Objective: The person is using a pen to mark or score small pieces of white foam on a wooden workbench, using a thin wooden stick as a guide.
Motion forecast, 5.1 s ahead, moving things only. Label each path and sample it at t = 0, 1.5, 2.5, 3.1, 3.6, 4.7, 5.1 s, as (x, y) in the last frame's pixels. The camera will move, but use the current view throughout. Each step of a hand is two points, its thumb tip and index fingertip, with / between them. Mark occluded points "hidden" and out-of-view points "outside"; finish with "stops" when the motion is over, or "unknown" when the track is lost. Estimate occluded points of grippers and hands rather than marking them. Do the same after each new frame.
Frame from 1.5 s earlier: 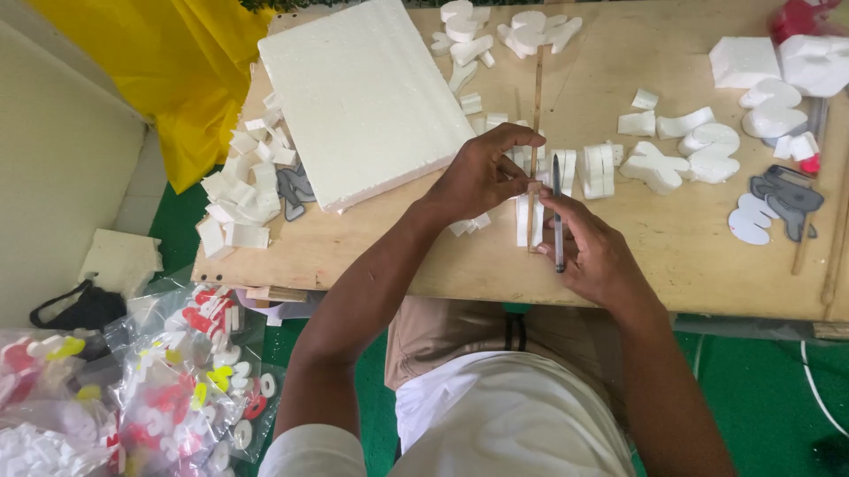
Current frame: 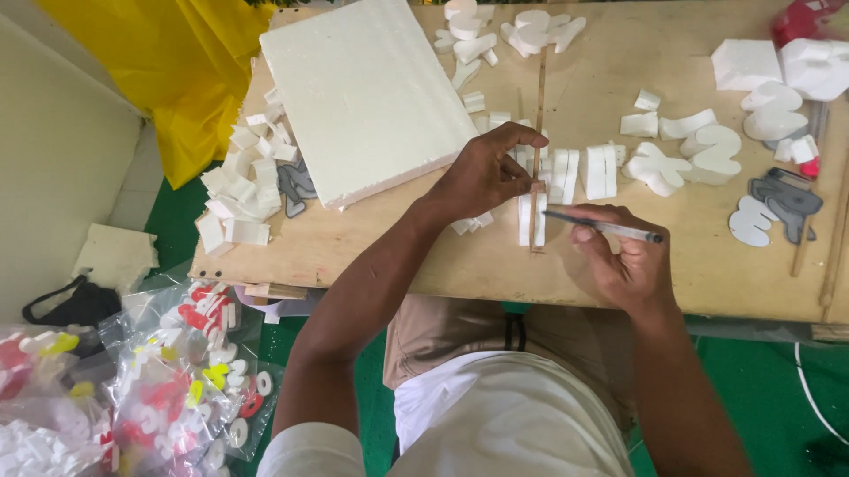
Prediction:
pen with black tip: (604, 227) (580, 234) (563, 253) (585, 266) (564, 247) (584, 237) (575, 224)
right hand: (575, 229)/(567, 213) (565, 228)/(560, 217) (552, 250)/(544, 232) (569, 254)/(561, 243) (550, 241)/(549, 223) (565, 233)/(559, 232) (560, 217)/(555, 206)

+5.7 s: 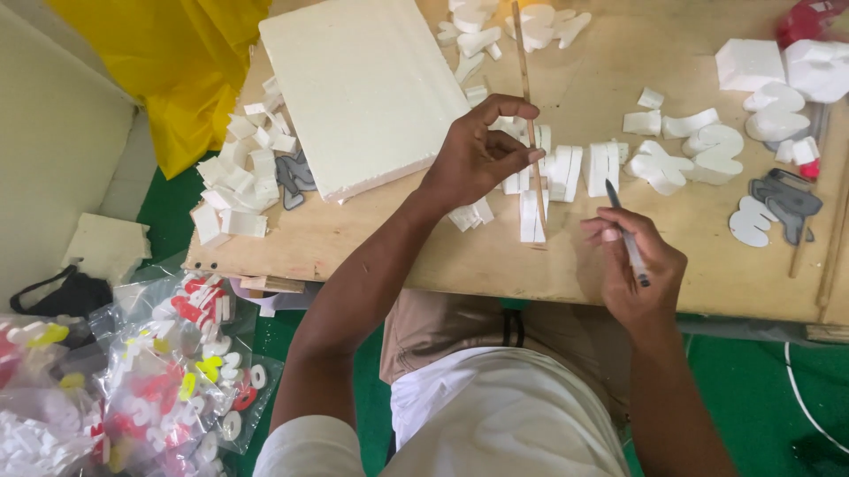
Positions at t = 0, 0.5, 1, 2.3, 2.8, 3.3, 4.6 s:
pen with black tip: (626, 233) (603, 220) (678, 231) (670, 236) (669, 234) (672, 235) (644, 240)
thin wooden stick: (529, 119) (537, 118) (606, 139) (600, 146) (593, 149) (592, 150) (556, 164)
white foam letter with pen line: (533, 216) (533, 216) (534, 217) (541, 152) (538, 147) (541, 169) (543, 174)
left hand: (533, 155)/(537, 116) (550, 161)/(543, 142) (536, 214)/(534, 182) (530, 158)/(537, 132) (528, 151)/(536, 122) (534, 172)/(538, 143) (525, 137)/(522, 132)
right hand: (610, 229)/(596, 215) (573, 222)/(576, 202) (654, 230)/(656, 214) (643, 236)/(645, 220) (643, 235)/(643, 220) (646, 233)/(644, 218) (621, 241)/(614, 229)

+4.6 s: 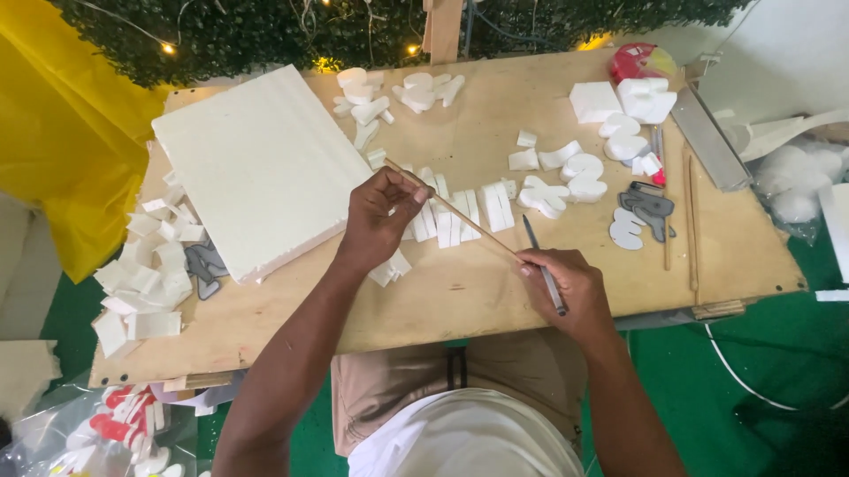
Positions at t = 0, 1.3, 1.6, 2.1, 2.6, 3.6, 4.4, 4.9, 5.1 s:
pen with black tip: (544, 265) (599, 220) (602, 230) (598, 236) (511, 277) (506, 239) (541, 228) (474, 210) (486, 207)
thin wooden stick: (455, 212) (430, 216) (431, 216) (431, 217) (430, 221) (434, 226) stops
white foam letter K: (543, 197) (554, 220) (556, 226) (557, 229) (472, 271) (465, 276) stops
rounded white foam letter with pen line: (496, 207) (496, 207) (496, 207) (496, 207) (496, 207) (496, 207) (496, 207) (496, 207) (495, 188)
left hand: (421, 194)/(419, 190) (397, 172)/(400, 173) (396, 172)/(397, 174) (397, 170)/(399, 171) (396, 167)/(402, 165) (409, 174)/(413, 174) stops
right hand: (526, 269)/(517, 260) (579, 229)/(575, 217) (583, 239)/(578, 225) (565, 245)/(579, 228) (482, 297)/(489, 274) (483, 264)/(490, 235) (523, 236)/(522, 221) (458, 226)/(452, 207) (469, 218)/(464, 205)

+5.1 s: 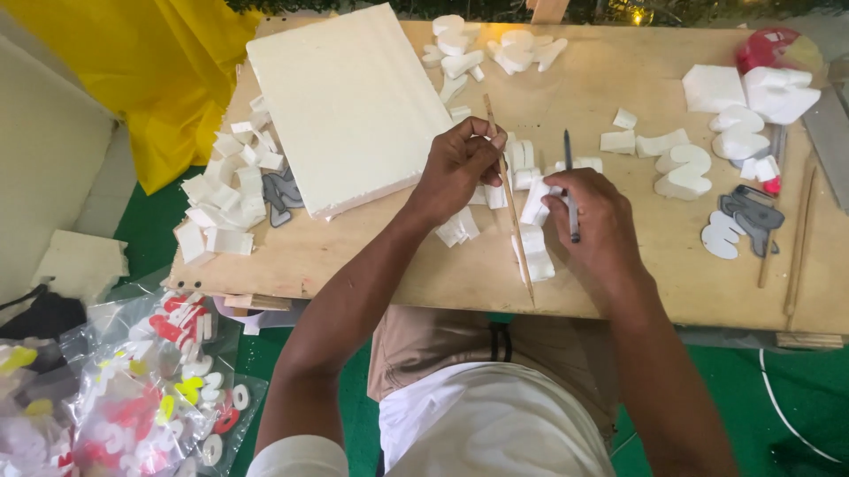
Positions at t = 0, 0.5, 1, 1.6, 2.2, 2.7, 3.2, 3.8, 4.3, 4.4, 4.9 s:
pen with black tip: (570, 187) (618, 226) (580, 270) (580, 278) (574, 291) (581, 294) (571, 277) stops
thin wooden stick: (509, 200) (514, 199) (506, 190) (514, 198) (521, 207) (527, 211) (526, 217) (531, 224) stops
white foam letter with pen line: (537, 203) (583, 198) stops
rounded white foam letter with pen line: (588, 167) (640, 178) stops
left hand: (499, 139)/(503, 142) (501, 141)/(504, 140) (491, 134)/(495, 130) (513, 144)/(496, 107) (516, 151)/(508, 154) (522, 186)/(526, 163) (522, 191)/(529, 171) (526, 206)/(531, 176) (526, 204)/(530, 176) stops
right hand: (548, 196)/(547, 180) (586, 229)/(586, 217) (549, 281)/(553, 258) (555, 284)/(556, 268) (531, 323)/(548, 286) (534, 334)/(552, 290) (542, 283)/(546, 267) stops

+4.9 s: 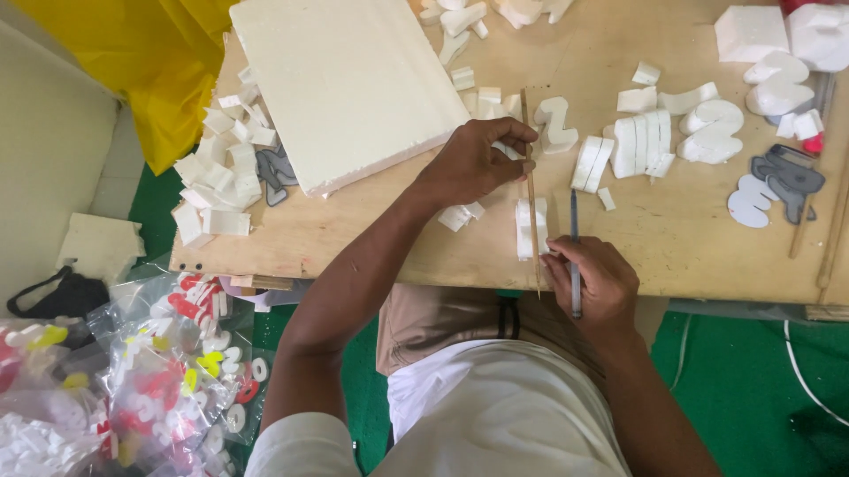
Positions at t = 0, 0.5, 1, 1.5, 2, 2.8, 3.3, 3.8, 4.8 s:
pen with black tip: (576, 253) (574, 253) (573, 254) (573, 254) (572, 254) (573, 254) (572, 255) (573, 255) (615, 238)
right hand: (546, 254)/(547, 244) (546, 255)/(548, 244) (545, 256)/(546, 244) (544, 256)/(546, 244) (544, 255)/(545, 243) (544, 255)/(547, 242) (544, 255)/(546, 243) (544, 255)/(549, 243) (597, 233)/(585, 207)

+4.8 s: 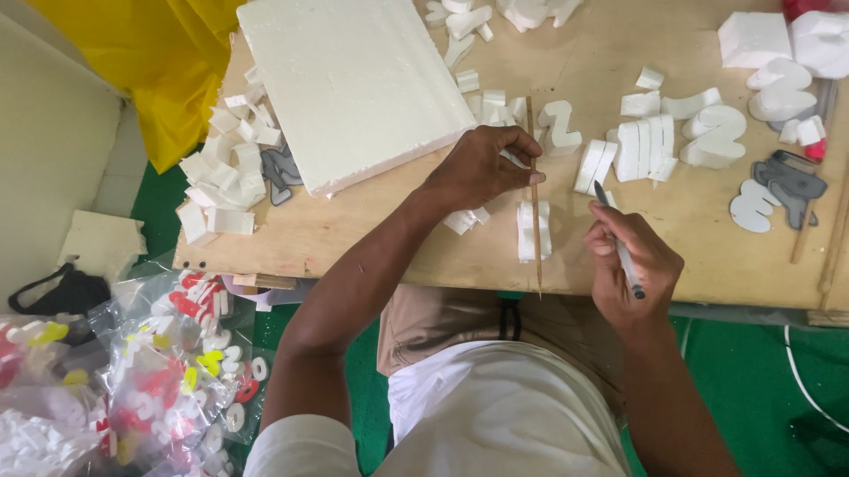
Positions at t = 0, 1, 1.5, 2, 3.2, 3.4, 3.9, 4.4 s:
pen with black tip: (618, 240) (584, 235) (623, 233) (596, 221) (593, 234) (591, 235) (617, 237) (600, 213)
right hand: (600, 235)/(589, 208) (566, 229)/(557, 214) (604, 227)/(592, 233) (577, 222)/(571, 239) (570, 231)/(569, 222) (569, 232)/(566, 222) (596, 232)/(587, 239) (577, 210)/(579, 199)

